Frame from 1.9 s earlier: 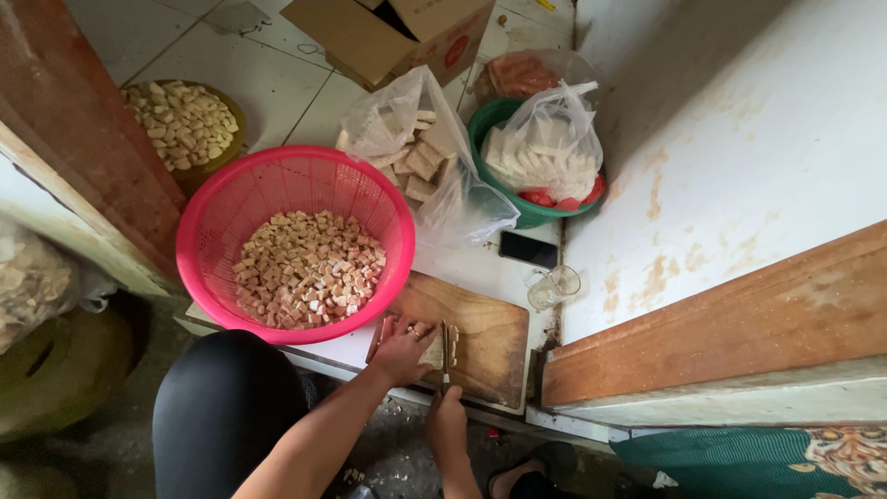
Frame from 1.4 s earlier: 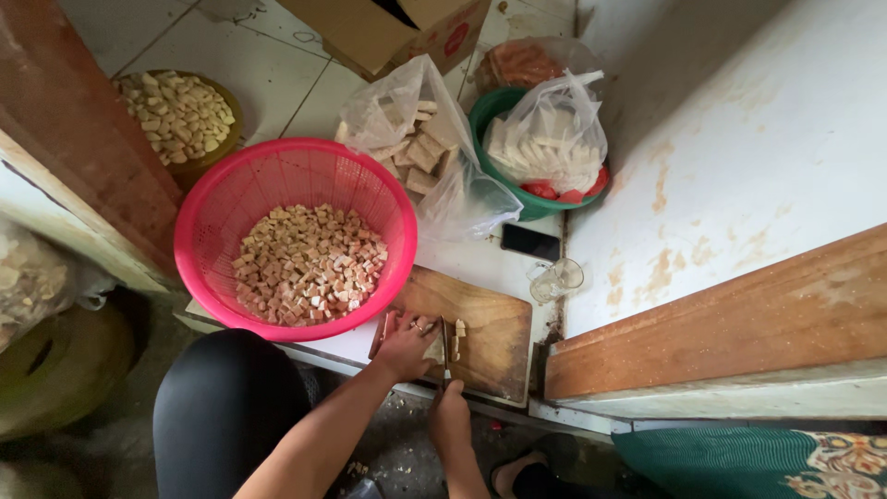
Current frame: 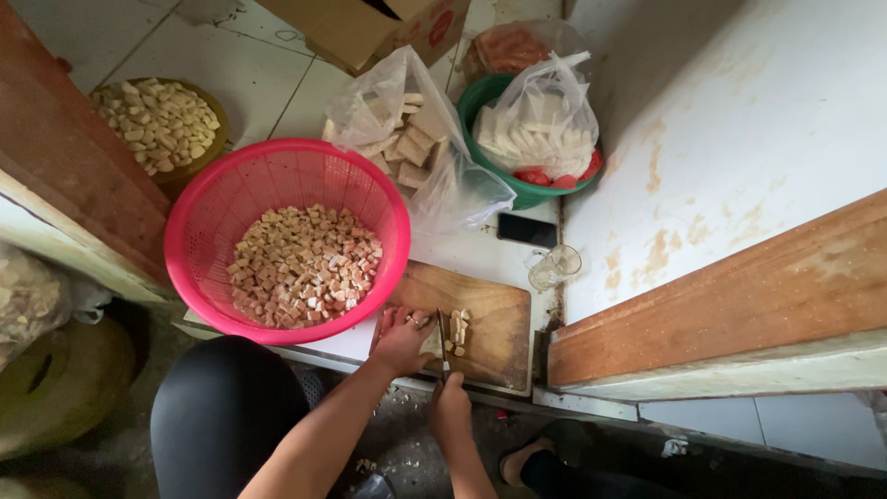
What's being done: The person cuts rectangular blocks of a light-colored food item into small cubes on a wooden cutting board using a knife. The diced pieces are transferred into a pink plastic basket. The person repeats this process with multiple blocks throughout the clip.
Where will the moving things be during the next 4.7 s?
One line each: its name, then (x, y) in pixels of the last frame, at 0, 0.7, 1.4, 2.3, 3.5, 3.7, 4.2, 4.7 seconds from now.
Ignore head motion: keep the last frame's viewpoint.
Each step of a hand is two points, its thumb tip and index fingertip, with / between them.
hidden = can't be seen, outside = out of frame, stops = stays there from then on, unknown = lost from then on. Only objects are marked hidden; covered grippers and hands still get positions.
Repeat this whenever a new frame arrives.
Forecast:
kitchen knife: (443, 347) (444, 353) (446, 347) (440, 351) (439, 349) (438, 353) (437, 358) (461, 350)

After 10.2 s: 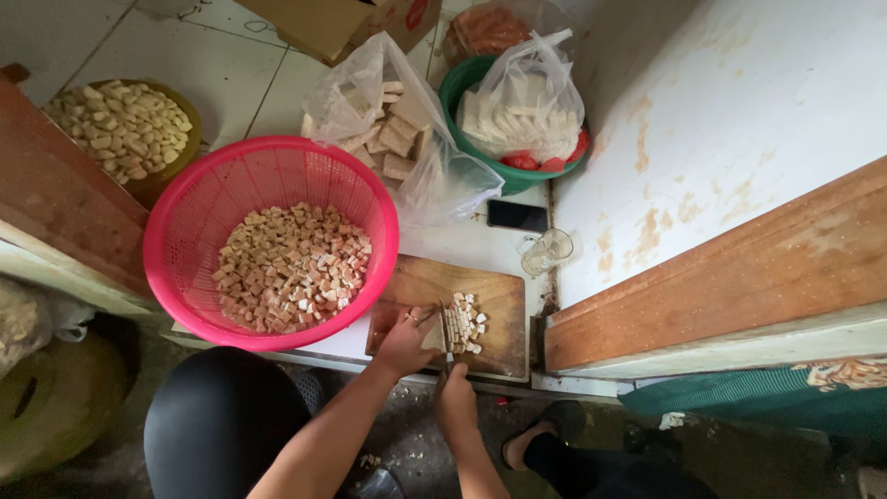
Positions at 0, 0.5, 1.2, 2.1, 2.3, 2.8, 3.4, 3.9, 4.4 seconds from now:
right hand: (443, 372)/(453, 376) (441, 377)/(452, 381) (449, 380)/(435, 395) (437, 375)/(448, 380) (442, 381)/(450, 381) (445, 390)/(450, 388) (438, 375)/(447, 374) (437, 381)/(447, 380) (439, 387)/(447, 379)

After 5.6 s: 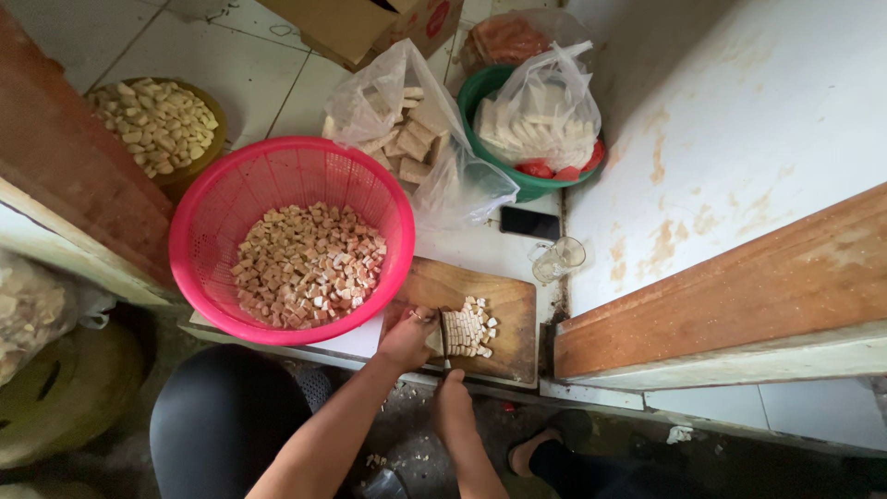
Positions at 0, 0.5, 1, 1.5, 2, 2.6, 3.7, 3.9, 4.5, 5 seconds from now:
right hand: (443, 385)/(452, 383) (446, 385)/(452, 380) (434, 380)/(446, 379) (438, 375)/(450, 379) (444, 382)/(449, 382) (442, 378)/(440, 393) (443, 386)/(449, 381) (443, 384)/(448, 379) (427, 401)/(438, 389) (437, 370)/(448, 376)

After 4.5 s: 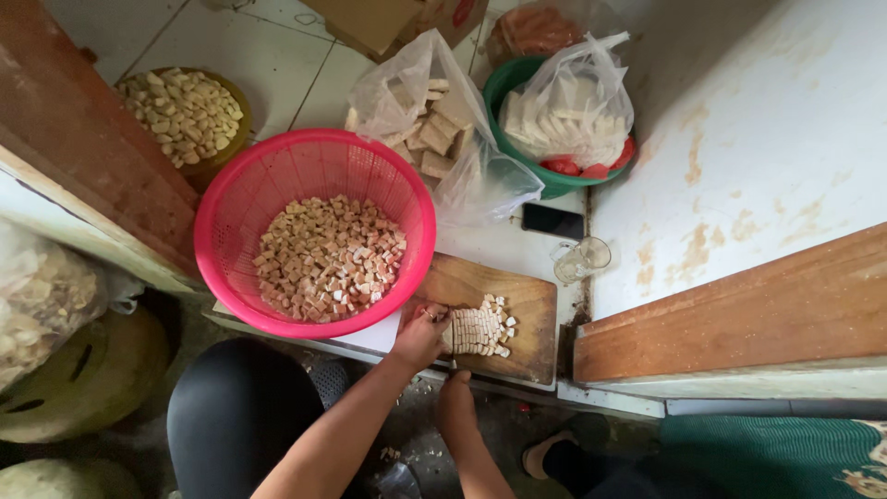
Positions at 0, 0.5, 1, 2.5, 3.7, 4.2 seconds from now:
right hand: (441, 396)/(453, 384) (453, 366)/(463, 372) (450, 374)/(459, 376) (453, 368)/(463, 372) (453, 383)/(459, 378) (455, 377)/(457, 376)

